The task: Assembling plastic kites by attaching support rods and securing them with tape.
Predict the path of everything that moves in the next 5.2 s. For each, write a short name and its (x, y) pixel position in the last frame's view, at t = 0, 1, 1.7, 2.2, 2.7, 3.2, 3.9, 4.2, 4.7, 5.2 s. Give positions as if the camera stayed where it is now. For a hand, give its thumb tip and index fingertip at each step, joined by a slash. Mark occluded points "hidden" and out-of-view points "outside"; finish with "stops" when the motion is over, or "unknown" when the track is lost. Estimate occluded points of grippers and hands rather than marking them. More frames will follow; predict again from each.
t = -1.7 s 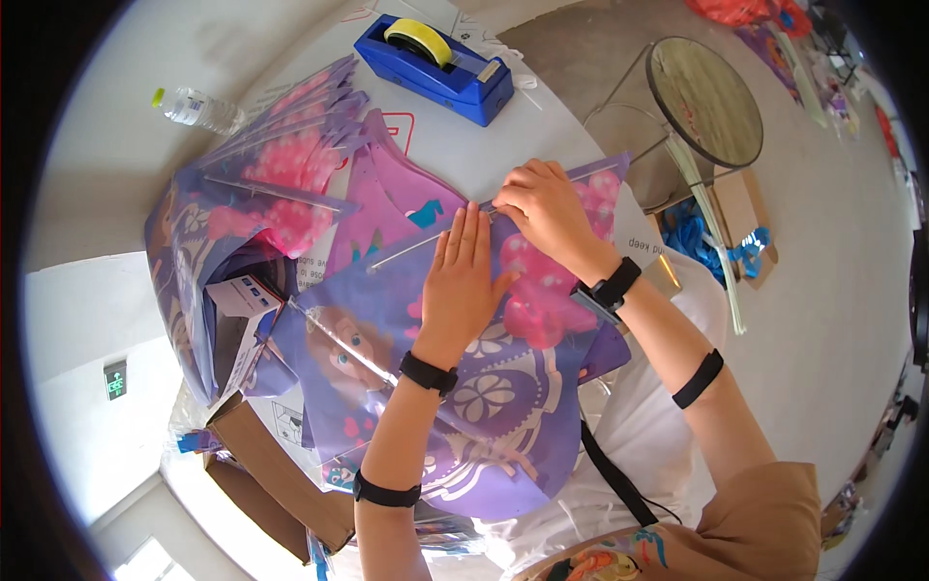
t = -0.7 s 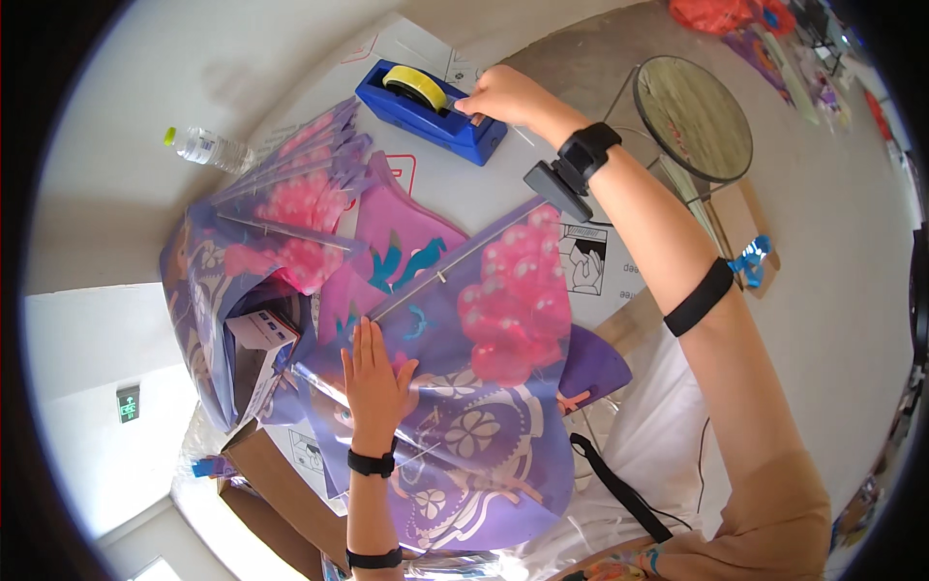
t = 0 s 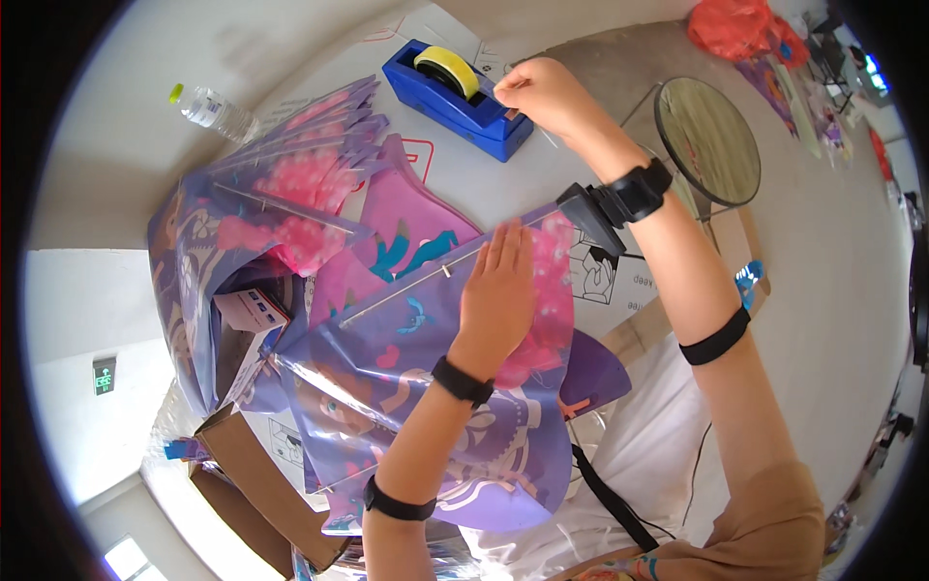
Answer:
purple princess kite sheet: (436, 378) (438, 374) (443, 368) (444, 369) (446, 368) (446, 362) (437, 375) stops
left hand: (527, 284)/(520, 229) (543, 271)/(534, 213) (550, 271)/(540, 215) (554, 269)/(545, 209) (545, 260)/(552, 202) (550, 252)/(553, 200) (469, 332)/(455, 289) (466, 331)/(452, 290) (470, 325)/(455, 283) (462, 298)/(444, 255)
right hand: (497, 97)/(504, 98) (530, 139)/(546, 130) (562, 204)/(564, 193) (571, 198)/(568, 186) (582, 186)/(586, 156) (578, 190)/(589, 178) (492, 87)/(504, 99) (506, 98)/(522, 108) (541, 135)/(539, 146) (484, 252)/(495, 231)

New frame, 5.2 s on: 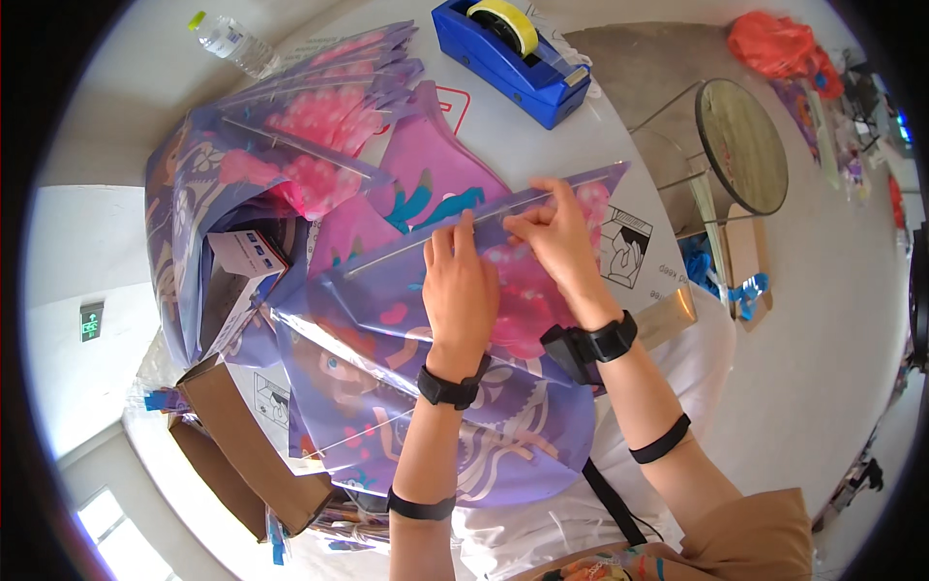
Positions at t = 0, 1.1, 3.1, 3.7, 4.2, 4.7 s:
left hand: (480, 264)/(466, 215) (480, 244)/(497, 202) (419, 266)/(411, 232) (415, 271)/(416, 233) (427, 269)/(427, 231) (453, 274)/(424, 228)
right hand: (509, 217)/(523, 197) (563, 214)/(557, 221) (442, 246)/(447, 222) (435, 244)/(452, 236) (452, 241)/(450, 248) (563, 354)/(562, 341)

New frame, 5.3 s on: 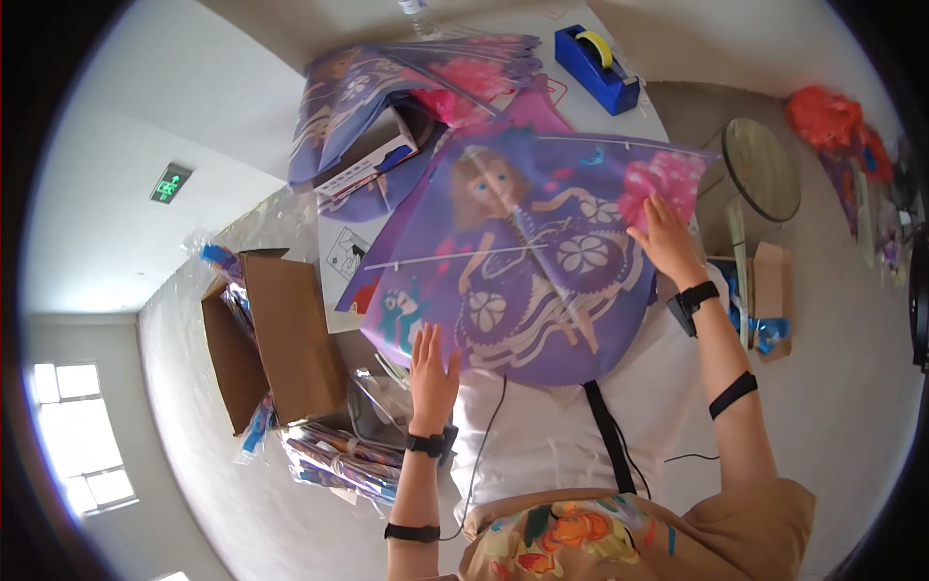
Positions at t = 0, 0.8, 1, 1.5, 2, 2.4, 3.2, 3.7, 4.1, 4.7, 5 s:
purple princess kite sheet: (530, 254) (545, 224) (541, 228) (541, 228) (541, 228) (541, 228) (522, 234) (514, 236) (505, 234) (496, 238) (496, 238)
thin white support rod with connector: (450, 257) (461, 204) (441, 201) (345, 213) (343, 249) (335, 254) (344, 251) (353, 246) (367, 242) (375, 234) (373, 234)
left hand: (455, 350)/(435, 323) (464, 277)/(450, 258) (467, 254)/(461, 251) (403, 238)/(406, 242) (380, 249)/(393, 247) (375, 247)/(386, 247) (426, 265)/(420, 265) (416, 266)/(406, 254) (416, 268)/(405, 249) stops
right hand: (632, 229)/(651, 198) (568, 205)/(570, 185) (482, 214)/(477, 200) (420, 202)/(415, 200) (403, 253)/(379, 241) (398, 249)/(384, 243) (421, 230)/(409, 223) (422, 233)/(410, 223) (422, 236)/(409, 224) (424, 226)/(418, 219) (427, 219)/(424, 212)

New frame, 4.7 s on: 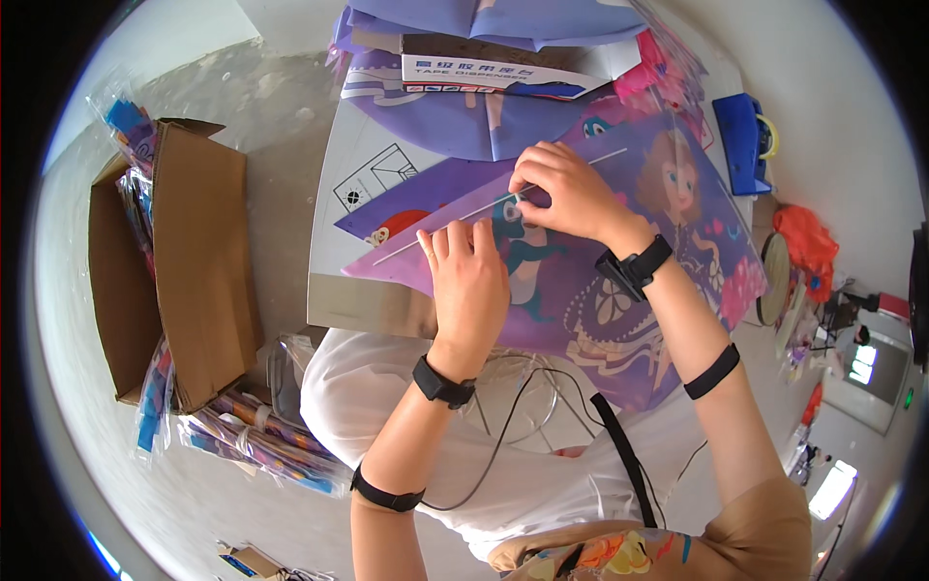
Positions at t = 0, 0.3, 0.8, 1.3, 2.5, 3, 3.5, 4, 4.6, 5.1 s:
thin white support rod with connector: (501, 200) (500, 200) (501, 198) (498, 198) (499, 196) (494, 199) (494, 199) (493, 198) (510, 182) (510, 182)
left hand: (489, 258)/(487, 218) (490, 257)/(488, 217) (491, 256)/(489, 216) (490, 257)/(487, 216) (494, 251)/(488, 223) (493, 254)/(488, 219) (492, 248)/(489, 230) (492, 246)/(488, 229) (673, 425)/(692, 397) (735, 436)/(740, 423)
right hand: (526, 200)/(527, 188) (535, 193)/(538, 182) (535, 191)/(541, 180) (526, 192)/(531, 182) (530, 191)/(527, 180) (528, 193)/(531, 182) (528, 192)/(531, 180) (527, 194)/(527, 177) (744, 181)/(747, 171) (752, 158)/(745, 167)

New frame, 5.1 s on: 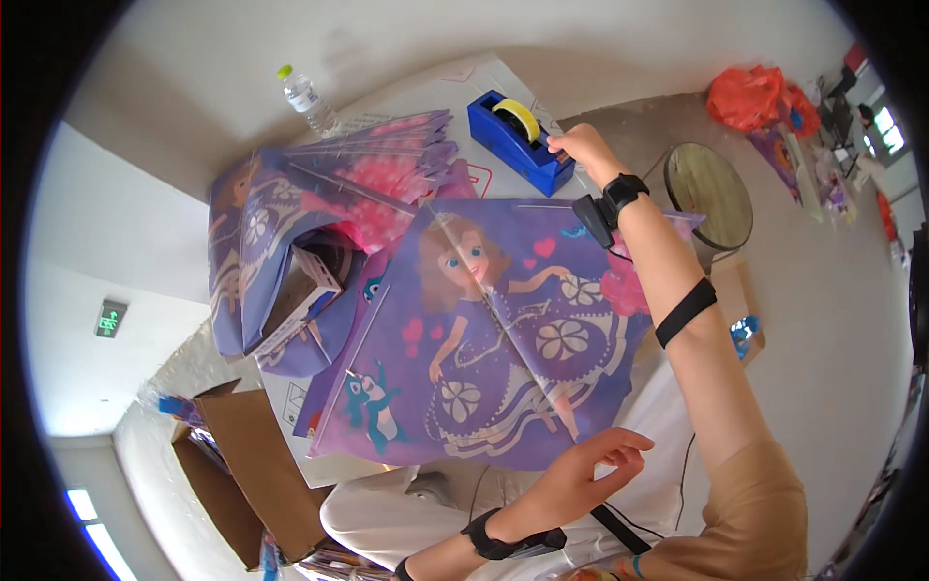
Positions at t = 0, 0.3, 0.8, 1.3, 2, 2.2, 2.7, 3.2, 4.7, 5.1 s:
long strip of clear tape: hidden (558, 122) (639, 220) (614, 251) (611, 273) (493, 476) (338, 412) (349, 384) (358, 376) (359, 376)
left hand: (637, 470)/(651, 447) (637, 465)/(647, 443) (718, 475)/(729, 442) (551, 179)/(552, 187) (540, 257)/(533, 236) (341, 532)/(333, 521) (292, 479)/(289, 472) (322, 449)/(328, 450) (333, 442)/(333, 444) (333, 442)/(333, 445)
right hand: (548, 135)/(553, 149) (553, 122)/(560, 136) (703, 273)/(696, 285) (680, 298)/(670, 304) (696, 331)/(692, 326) (649, 385)/(643, 381) (411, 323)/(404, 312) (391, 295)/(395, 294) (396, 286)/(397, 271) (396, 288)/(397, 272)

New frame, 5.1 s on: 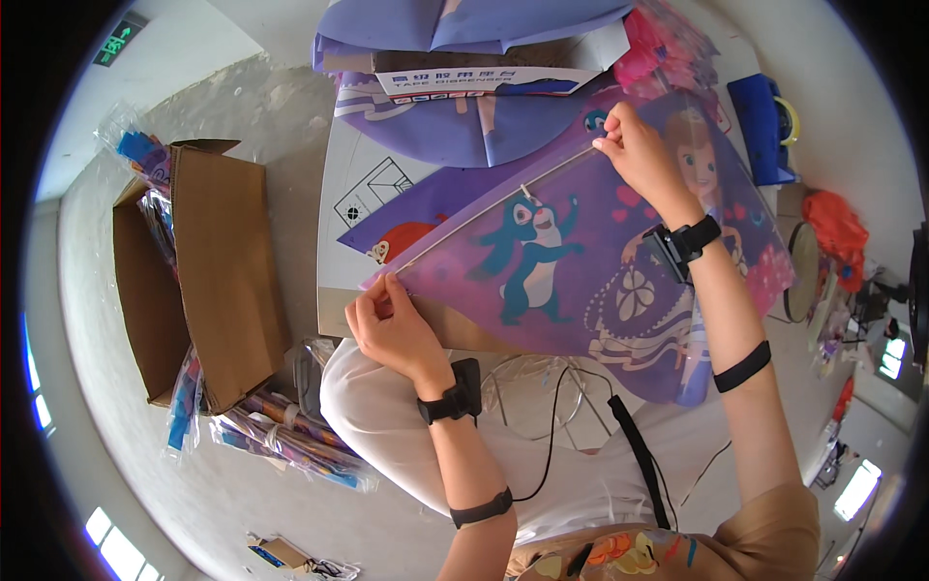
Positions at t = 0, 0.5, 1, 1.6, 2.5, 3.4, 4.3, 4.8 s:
purple princess kite sheet: (621, 254) (621, 254) (629, 248) (627, 248) (613, 249) hidden (609, 267) (613, 277)
left hand: (390, 278)/(385, 282) (380, 280)/(368, 278) (499, 273)/(460, 227) (460, 296)/(402, 255) (574, 242)/(554, 184) unknown
right hand: (597, 139)/(614, 127) (596, 140)/(617, 134) (516, 185)/(503, 176) (505, 197)/(498, 180) (648, 129)/(648, 112) (788, 152)/(781, 162) (749, 198)/(743, 202) (595, 153)/(607, 155)

